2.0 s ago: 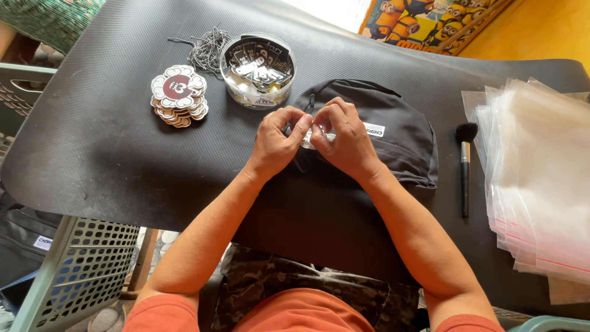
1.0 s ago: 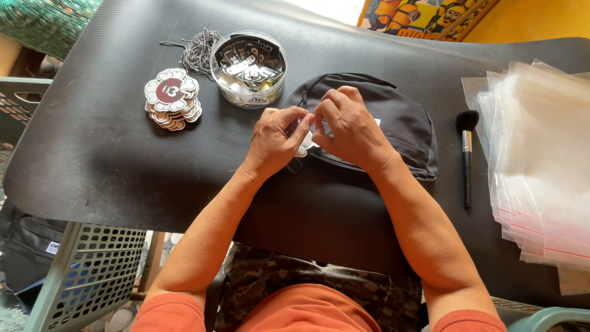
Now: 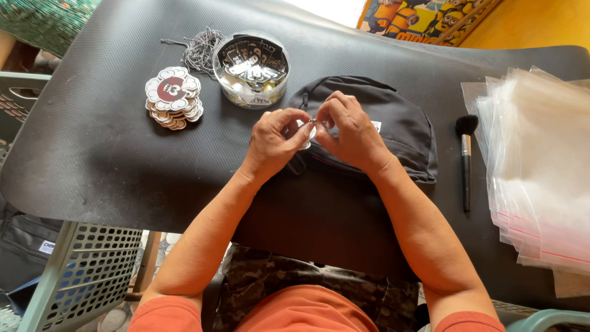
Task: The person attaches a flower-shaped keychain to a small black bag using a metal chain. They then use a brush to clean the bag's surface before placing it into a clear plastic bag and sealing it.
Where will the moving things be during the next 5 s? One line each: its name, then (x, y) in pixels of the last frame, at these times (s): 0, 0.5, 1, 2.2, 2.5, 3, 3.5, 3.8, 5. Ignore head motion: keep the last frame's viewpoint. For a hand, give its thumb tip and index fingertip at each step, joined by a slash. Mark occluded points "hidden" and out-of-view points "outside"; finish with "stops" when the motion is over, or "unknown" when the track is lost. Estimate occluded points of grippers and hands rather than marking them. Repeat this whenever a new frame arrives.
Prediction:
white and maroon flower-shaped keychain tag: (304, 132) (305, 134) (305, 133) (299, 137) (303, 134) (304, 138) (314, 122) (323, 108) (329, 121)
left hand: (313, 126)/(309, 123) (312, 124)/(311, 123) (308, 124)/(306, 121) (308, 122)/(304, 117) (306, 118)/(302, 117) (308, 121)/(301, 119) (300, 116)/(293, 114) (306, 118)/(296, 116) (326, 130)/(307, 107)
right hand: (317, 125)/(322, 124) (319, 125)/(323, 122) (314, 116)/(310, 109) (292, 137)/(296, 142) (296, 135)/(300, 129) (295, 141)/(308, 114) (304, 121)/(315, 108) (323, 102)/(332, 86) (371, 133)/(371, 113)

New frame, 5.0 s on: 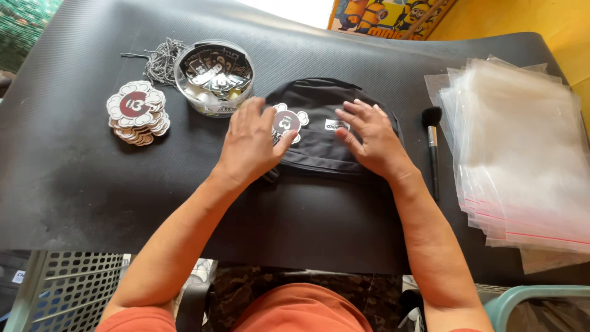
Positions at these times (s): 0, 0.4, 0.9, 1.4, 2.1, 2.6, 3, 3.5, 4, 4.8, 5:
black makeup brush: (433, 150) (434, 131) (425, 73) (378, 64) (374, 85) (382, 72) (386, 77) (402, 113) (429, 110) (431, 108) (369, 100)
left hand: (293, 133)/(272, 112) (313, 96)/(312, 87) (323, 101)/(321, 104) (320, 107)/(320, 100) (312, 96)/(310, 94) (308, 104)/(307, 102) (312, 106)/(305, 98) (311, 105)/(309, 88) (336, 159)/(334, 134) (324, 140)/(320, 145) (324, 105)/(314, 108)
right hand: (338, 132)/(337, 113) (420, 140)/(438, 126) (426, 81)/(421, 72) (391, 94)/(386, 76) (394, 84)/(389, 83) (392, 74)/(389, 78) (402, 78)/(394, 83) (408, 112)/(402, 117) (450, 111)/(443, 113) (454, 91)/(453, 99) (390, 90)/(381, 99)

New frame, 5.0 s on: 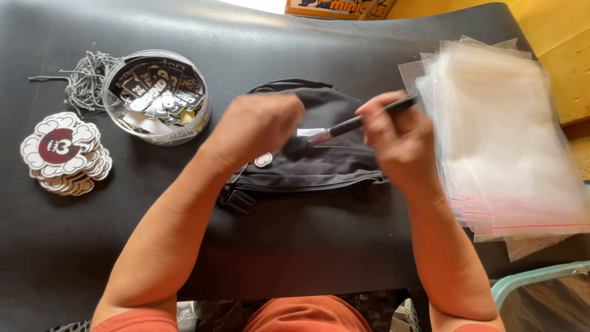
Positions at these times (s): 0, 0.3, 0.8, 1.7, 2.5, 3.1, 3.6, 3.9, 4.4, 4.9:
small black zippered bag: (304, 140) (304, 140) (304, 140) (304, 140) (304, 140) (366, 124) (310, 143) (308, 144) (306, 143) (305, 140)
black makeup brush: (348, 125) (353, 92) (303, 97) (423, 153) (389, 138) (555, 71) (382, 107) (337, 165) (331, 128) (370, 156)
left hand: (294, 117)/(284, 121) (261, 87)/(248, 91) (234, 50)/(234, 61) (305, 127)/(292, 120) (259, 216)/(256, 174) (275, 176)/(275, 174) (264, 158)/(265, 162) (270, 155)/(275, 155) (259, 143)/(266, 149) (234, 122)/(248, 138)
right hand: (370, 104)/(360, 114) (370, 87)/(364, 91) (314, 106)/(314, 98) (435, 149)/(432, 154) (375, 198)/(376, 179) (438, 166)/(483, 128) (404, 122)/(402, 111) (360, 164)/(352, 158) (344, 134)/(337, 127) (399, 156)/(385, 153)

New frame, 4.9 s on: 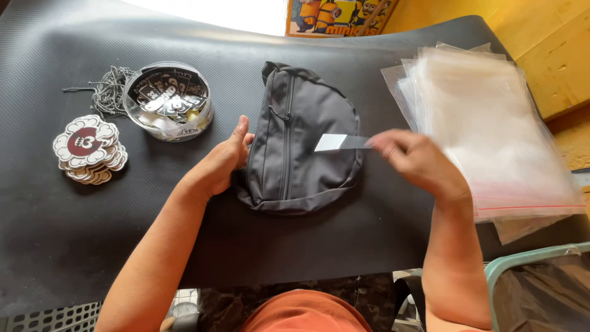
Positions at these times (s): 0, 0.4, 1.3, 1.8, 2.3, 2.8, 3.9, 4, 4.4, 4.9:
small black zippered bag: (302, 142) (304, 141) (304, 137) (301, 140) (302, 144) (300, 142) (326, 126) (330, 126) (362, 127) (334, 145)
black makeup brush: (355, 142) (391, 138) (353, 164) (326, 171) (314, 108) (348, 96) (415, 124) (415, 124) (458, 94) (399, 58)
left hand: (236, 123)/(250, 141) (268, 140)/(263, 147) (319, 208)/(314, 215) (310, 219)/(311, 212) (269, 214)/(265, 206) (265, 216)/(265, 204) (235, 128)/(251, 97) (265, 159)/(273, 97) (334, 133)/(317, 125) (299, 120)/(291, 84)
right hand: (380, 139)/(369, 140) (413, 155)/(408, 149) (377, 136)/(367, 148) (340, 149)/(338, 159) (328, 102)/(323, 101) (361, 90)/(360, 93) (380, 146)/(395, 146) (385, 140)/(401, 142) (416, 116)/(449, 115) (363, 77)/(381, 69)

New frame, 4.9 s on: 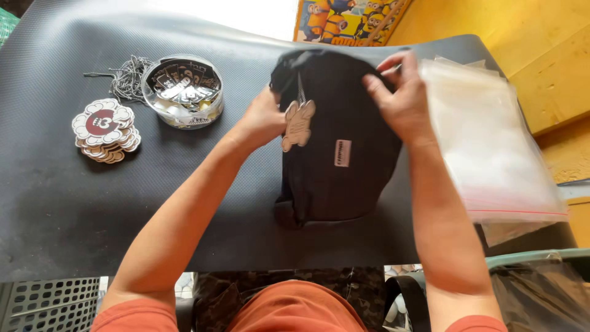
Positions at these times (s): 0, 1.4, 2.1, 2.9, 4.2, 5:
small black zippered bag: (337, 140) (330, 156) stops
white and maroon flower-shaped keychain tag: (298, 124) (306, 125) (300, 95) (312, 103) stops
black makeup brush: (401, 63) (376, 123) (379, 111) (359, 155) (431, 147) (390, 108)
left hand: (306, 114)/(300, 81) (285, 125)/(291, 113) (285, 104)/(284, 95) (288, 119)/(284, 109) (293, 137)/(285, 112) (295, 136)/(285, 113)
right hand: (367, 79)/(384, 72) (417, 102)/(390, 112) (428, 104)/(399, 105) (386, 120)/(367, 139) (455, 139)/(450, 149) (394, 116)/(394, 106)

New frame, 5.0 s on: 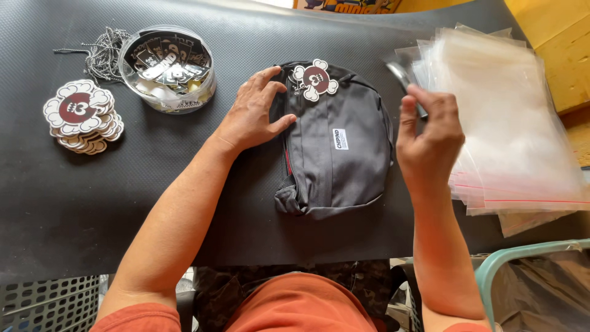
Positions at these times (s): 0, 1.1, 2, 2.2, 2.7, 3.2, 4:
black makeup brush: (408, 87) (397, 66) (393, 120) (405, 153) (420, 81) (377, 91) (329, 145)
left hand: (296, 118)/(284, 92) (290, 109)/(284, 93) (290, 110)/(284, 92) (291, 110)/(284, 92) (291, 106)/(283, 92) (288, 116)/(292, 104) (276, 105)/(304, 102)
right hand: (413, 97)/(413, 84) (415, 76)/(410, 69) (432, 95)/(407, 110) (435, 109)/(414, 129) (432, 101)/(427, 89) (398, 104)/(390, 97) (338, 138)/(334, 148)

